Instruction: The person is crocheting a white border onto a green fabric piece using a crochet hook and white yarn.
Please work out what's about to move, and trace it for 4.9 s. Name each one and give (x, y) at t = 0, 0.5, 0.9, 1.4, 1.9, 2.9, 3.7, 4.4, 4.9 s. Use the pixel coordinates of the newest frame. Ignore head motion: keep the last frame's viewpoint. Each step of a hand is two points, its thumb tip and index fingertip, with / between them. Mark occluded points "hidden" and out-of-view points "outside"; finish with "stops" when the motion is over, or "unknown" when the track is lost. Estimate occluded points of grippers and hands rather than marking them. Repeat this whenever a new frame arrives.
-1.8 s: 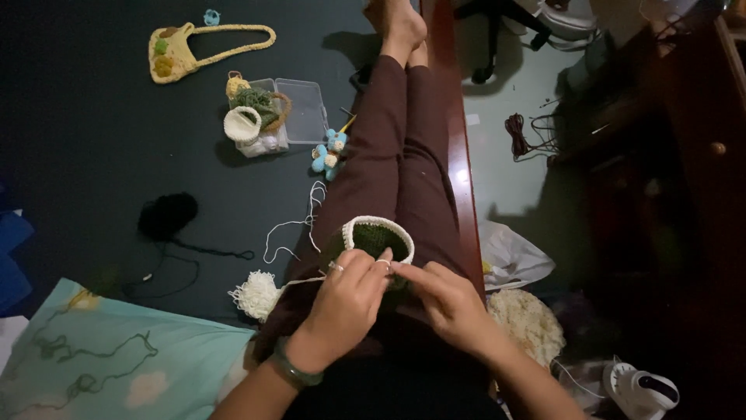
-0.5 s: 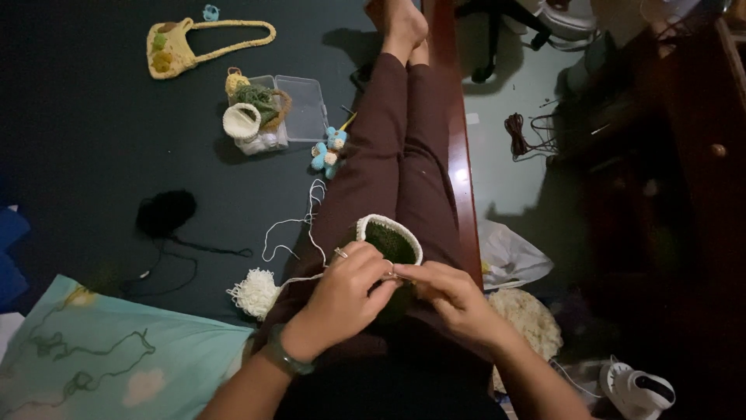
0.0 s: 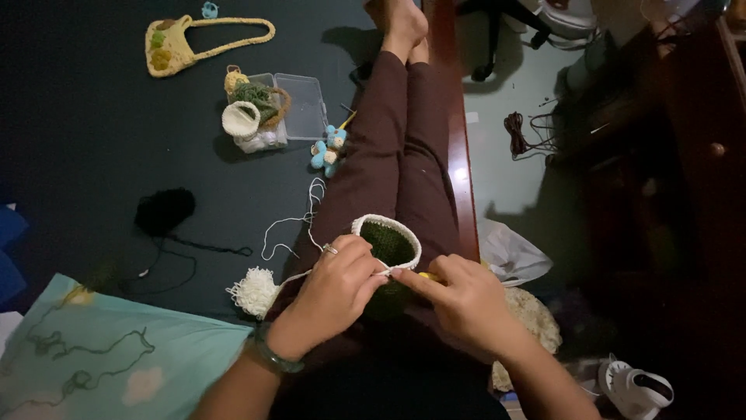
green crocheted pouch with white border: (387, 257) (375, 247) (380, 251) (381, 248) (388, 254) (384, 251) (380, 248) (382, 252) (375, 242)
yellow crochet hook: (427, 276) (402, 274) (428, 276) (421, 278) (414, 279) (427, 277) (421, 279) (415, 281) (414, 277)
left hand: (382, 279)/(382, 272) (391, 274)/(388, 271) (385, 279)/(389, 271) (386, 277)/(391, 246) (399, 290)/(398, 281) (384, 282)/(383, 275) (393, 278)/(390, 275) (389, 283)/(390, 279) (391, 278)/(391, 255)
right hand: (416, 294)/(398, 274) (417, 292)/(398, 267) (414, 301)/(398, 268) (428, 294)/(398, 271) (429, 291)/(420, 277) (430, 293)/(401, 278) (422, 296)/(403, 273) (434, 294)/(412, 275) (411, 287)/(396, 264)

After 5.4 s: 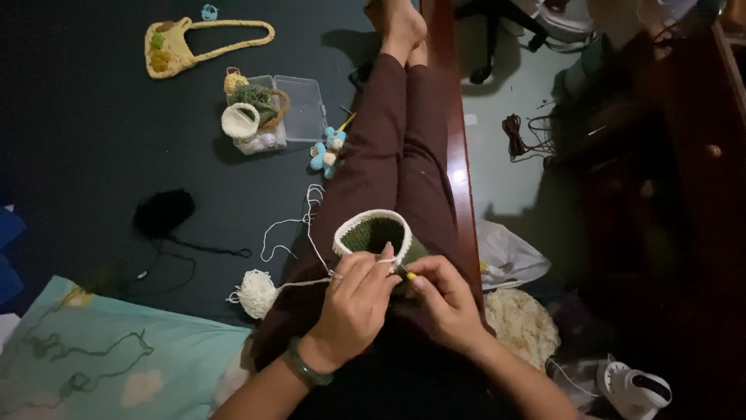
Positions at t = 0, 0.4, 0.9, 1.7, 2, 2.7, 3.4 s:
green crocheted pouch with white border: (374, 241) (383, 245) (384, 268) (383, 259) (372, 245) (380, 221) (370, 231)
yellow crochet hook: (411, 275) (415, 276) (417, 275) (407, 213) (403, 192) (393, 213) hidden
left hand: (397, 277)/(394, 246) (394, 282)/(397, 261) (387, 282)/(387, 276) (390, 262)/(384, 261) (366, 218)/(362, 224) (366, 212)/(378, 206) (322, 236)/(325, 230)
right hand: (418, 284)/(410, 270) (422, 288)/(424, 268) (431, 284)/(423, 269) (410, 260)/(405, 257) (464, 209)/(453, 196) (392, 246)/(393, 223) (334, 291)/(345, 236)

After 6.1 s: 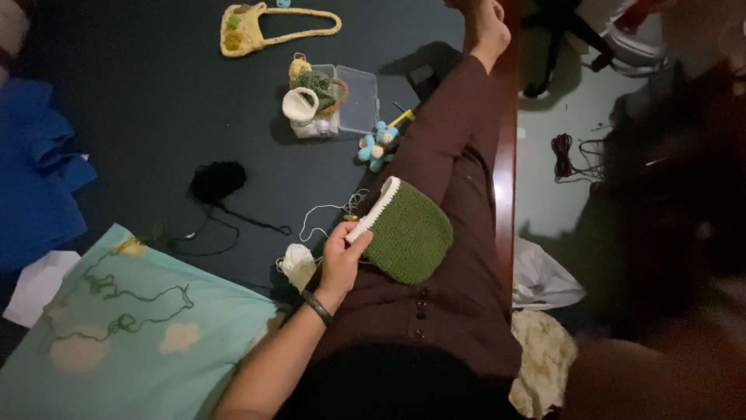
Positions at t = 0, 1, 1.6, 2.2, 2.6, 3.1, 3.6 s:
green crocheted pouch with white border: (403, 231) (428, 234) (420, 216) (422, 213) (444, 205) (410, 247) (422, 253)
yellow crochet hook: (351, 218) hidden hidden (398, 252) (466, 253) (469, 241) (467, 250)
ball of white yarn: (297, 266) (297, 266) (297, 266) (297, 266) (299, 259) (315, 243) (308, 251)
left hand: (370, 235)/(369, 230) (406, 290)/(411, 256) (416, 316)/(432, 299) (366, 241)/(373, 226) (363, 274)/(358, 269) (368, 280)/(368, 256) (426, 214)/(434, 197)
right hand: (603, 267)/(590, 247) (408, 308)/(415, 291) (399, 316)/(390, 285) (387, 260)/(413, 241) (446, 237)/(452, 231) (447, 242)/(443, 244) (450, 246)/(445, 239)

